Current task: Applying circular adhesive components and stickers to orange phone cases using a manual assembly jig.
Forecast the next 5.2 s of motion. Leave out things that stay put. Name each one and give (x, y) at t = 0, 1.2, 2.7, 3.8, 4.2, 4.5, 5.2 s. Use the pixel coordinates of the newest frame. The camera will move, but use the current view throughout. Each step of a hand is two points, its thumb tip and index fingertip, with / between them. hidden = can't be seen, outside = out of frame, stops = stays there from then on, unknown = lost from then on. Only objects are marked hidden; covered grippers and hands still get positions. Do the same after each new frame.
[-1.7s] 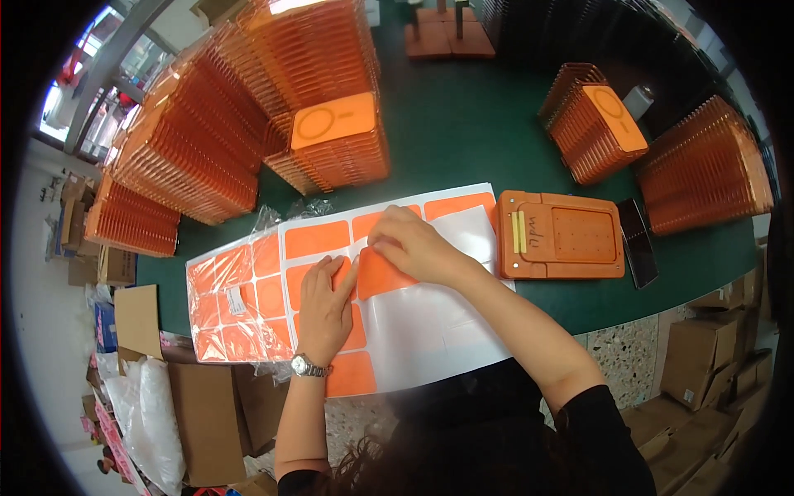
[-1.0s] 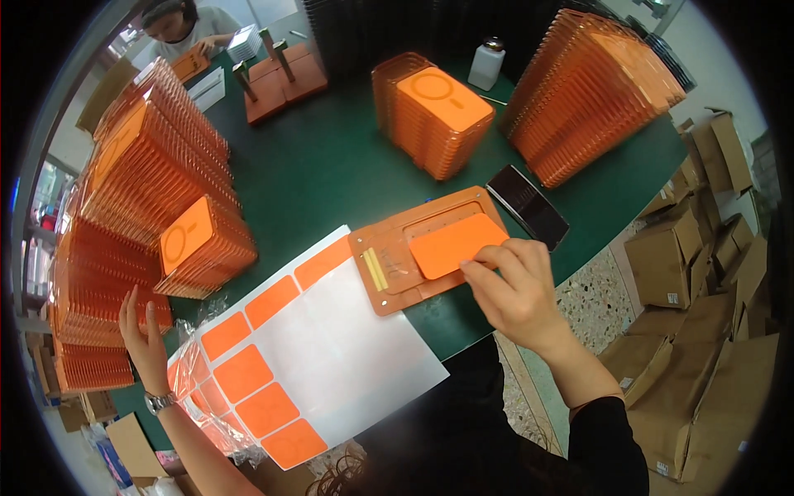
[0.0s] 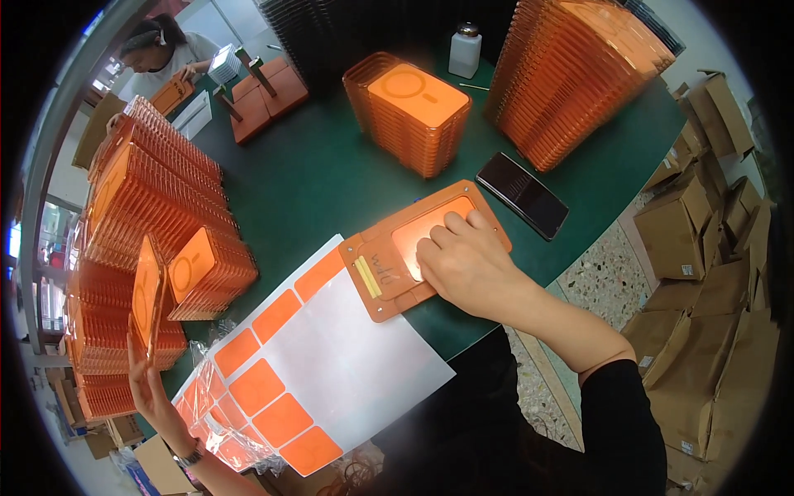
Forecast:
orange sticker: (310, 450) (310, 450) (310, 450) (310, 450) (310, 450) (308, 458) (318, 327)
orange phone case: (148, 298) (422, 243) (423, 64) (403, 87) stops
white sticker backing sheet: (341, 363) (341, 363) (341, 363) (341, 363) (341, 363) (325, 363) (339, 374)
left hand: (148, 369)/(148, 362) (390, 304)/(376, 276) (361, 330)/(293, 276) (343, 422)/(354, 417) (349, 431)/(346, 425) (358, 432)/(349, 425) (358, 454)/(369, 447)
right hand: (436, 263)/(440, 264) (470, 195)/(460, 202) (426, 110)/(463, 55) (341, 446)/(329, 440) (345, 439)/(331, 434) (353, 437)/(337, 437) (375, 257)/(357, 252)

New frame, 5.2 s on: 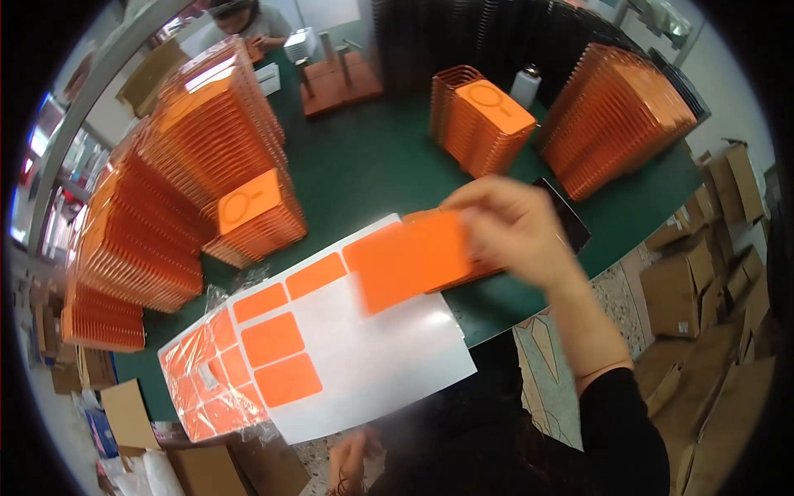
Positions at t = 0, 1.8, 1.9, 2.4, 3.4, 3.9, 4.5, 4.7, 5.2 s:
orange sticker: (409, 260) (500, 229) (500, 229) hidden hidden hidden hidden hidden hidden
orange phone case: (243, 205) (239, 197) (265, 204) (479, 230) (480, 234) (505, 194) (493, 93) (488, 93) (497, 98)
left hand: (359, 436)/(370, 432) (201, 243)/(202, 244) (227, 262)/(231, 270) (447, 274)/(440, 239) (435, 279)/(408, 219) (452, 258)/(410, 186) (303, 369)/(248, 355) (306, 381)/(253, 367) (305, 398)/(257, 389)
right hand: (464, 218)/(449, 211) (545, 186)/(532, 181) (549, 190)/(537, 186) (526, 204)/(517, 215) (525, 254)/(517, 198) (534, 238)/(530, 169) (493, 121)/(529, 108) (492, 116)/(526, 101) (361, 407)/(324, 366)

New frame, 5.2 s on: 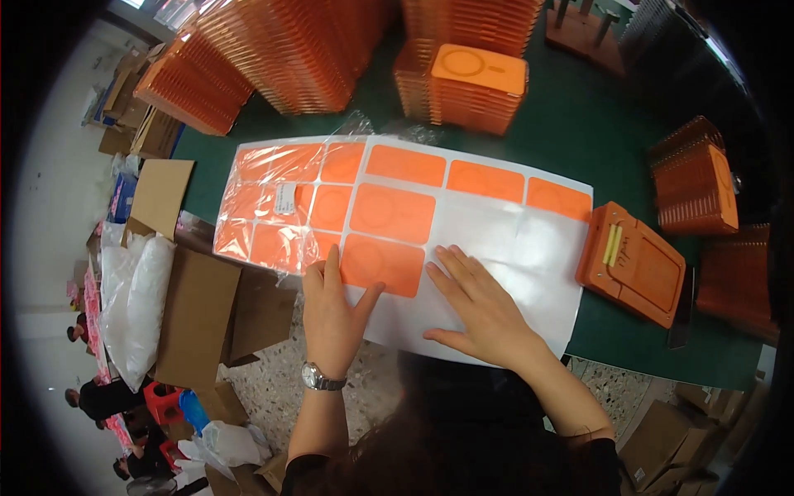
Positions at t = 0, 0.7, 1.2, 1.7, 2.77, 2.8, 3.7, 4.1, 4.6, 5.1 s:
orange sticker: (382, 264) (382, 264) (367, 298) (371, 300) (369, 232) (381, 215) (640, 271) (636, 267) (644, 271) hidden
orange phone case: (469, 67) (469, 67) (469, 67) (469, 67) (469, 67) (469, 67) (469, 67) (455, 64) (452, 57) (631, 261)
white sticker backing sheet: (465, 275) (459, 289) (456, 289) (456, 289) (457, 285) (457, 286) (490, 284) stops
left hand: (377, 286)/(333, 247) (367, 323)/(370, 315) unknown
right hand: (433, 334)/(432, 270) (443, 327)/(429, 297) (387, 320)/(382, 310) (408, 330)/(398, 316) (417, 230)/(418, 229) (424, 217)/(426, 217) (665, 255)/(671, 257) (664, 262)/(664, 255) (693, 279)/(691, 270) (677, 283)/(669, 275)

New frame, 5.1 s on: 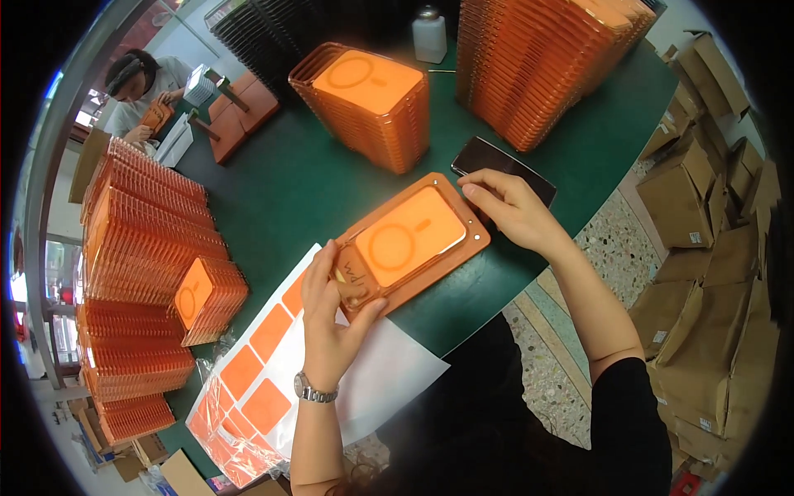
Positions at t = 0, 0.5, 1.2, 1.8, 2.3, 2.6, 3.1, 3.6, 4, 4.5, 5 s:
orange sticker: (266, 405) (266, 405) (266, 405) (266, 405) (266, 405) (266, 405) (266, 405) (262, 415) (248, 383) (402, 237) (406, 257)
orange phone case: (399, 244) (402, 244) (408, 241) (358, 46) (352, 75) (360, 71) stops
white sticker backing sheet: (354, 378) (354, 378) (354, 378) (338, 360) (349, 371) (346, 374) (343, 378) (331, 395) (321, 382) (338, 376) (338, 376)
left hand: (378, 302)/(360, 292) (356, 304)/(313, 266) (384, 308)/(340, 241) (274, 377)/(219, 372) (284, 413)/(248, 418) (287, 421)/(258, 424) (285, 435)/(280, 433) (280, 445)/(276, 446) (278, 441)/(282, 442) (192, 383)/(173, 371) (184, 340)/(182, 334)
right hand: (466, 188)/(459, 187) (437, 189)/(456, 205) (455, 267)/(413, 189) (345, 82)/(388, 28) (319, 123)/(321, 65) (315, 421)/(278, 395) (310, 415)/(272, 384) (281, 437)/(267, 436) (251, 371)/(250, 372) (368, 205)/(378, 194) (383, 227)/(385, 221)

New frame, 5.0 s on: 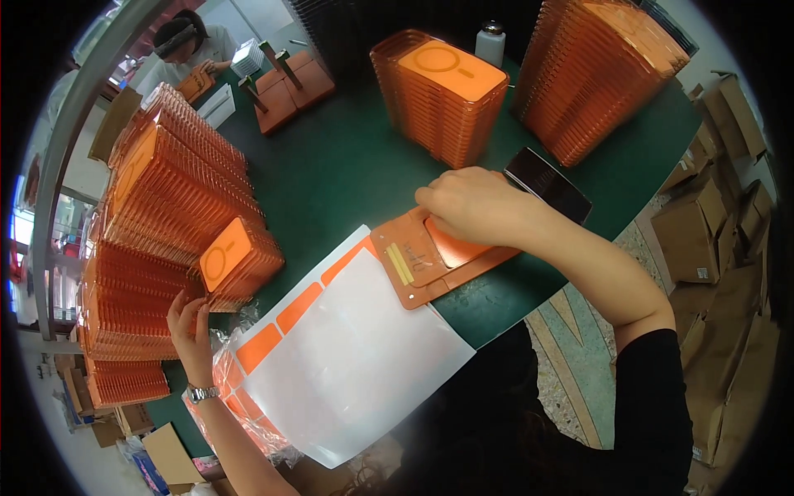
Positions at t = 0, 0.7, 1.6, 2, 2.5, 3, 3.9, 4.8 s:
orange sticker: (457, 246) (478, 223) hidden hidden hidden hidden hidden hidden
orange phone case: (222, 257) (306, 234) (437, 230) (446, 234) (452, 236) (461, 233) (503, 157) (558, 153)
left hand: (201, 307)/(199, 300) (273, 309)/(281, 304) (405, 278)/(401, 271) (413, 292)/(397, 262) (417, 288)/(360, 237) (433, 290)/(397, 214) (411, 251)/(281, 150) (398, 419)/(370, 379)
right hand: (440, 215)/(440, 210) (524, 191)/(508, 182) (530, 180)/(514, 171) (496, 194)/(497, 201) (498, 207)/(500, 197) (503, 253)/(484, 175) (542, 218)/(501, 145) (658, 194)/(492, 182)

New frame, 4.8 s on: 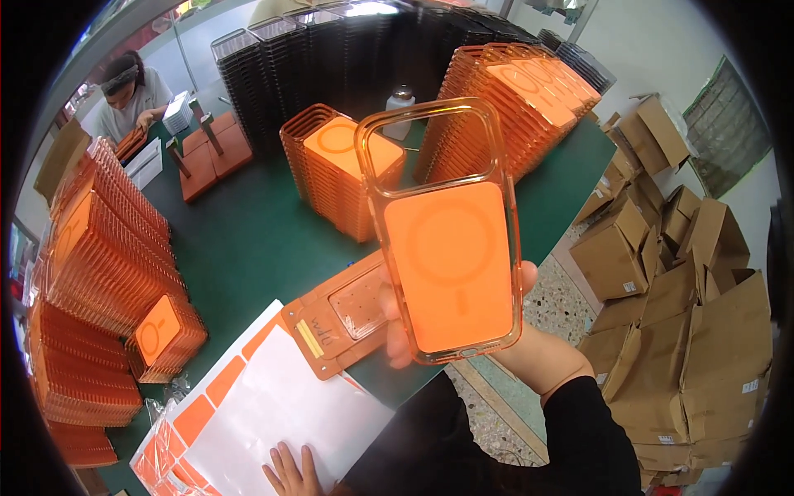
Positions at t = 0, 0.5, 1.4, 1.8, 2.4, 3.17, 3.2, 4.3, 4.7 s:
orange sticker: hidden (342, 411) (342, 411) (342, 411) (331, 426) (407, 303) (399, 300) (370, 296) hidden
orange phone case: (444, 236) (334, 112) (348, 139) stops
orange phone case: (155, 332) (155, 332) (155, 332) (155, 332) (155, 332) (155, 332) (155, 332) (191, 337) (361, 300)
white sticker backing sheet: (288, 422) (244, 450) hidden hidden hidden hidden hidden hidden hidden
left hand: (338, 479)/(302, 444) outside (255, 477)/(254, 468) (287, 474)/(283, 467) (295, 404)/(289, 377) (213, 406)/(203, 382) (185, 400)/(173, 378) (176, 399)/(180, 395) (337, 357)/(328, 338)
right hand: (547, 259)/(383, 268) (337, 148)/(369, 99) (392, 187)/(379, 148) (366, 421)/(348, 412) (336, 412)/(330, 404) (433, 342)/(423, 334) (432, 328)/(421, 317) (364, 316)/(378, 318) (432, 261)/(428, 255)

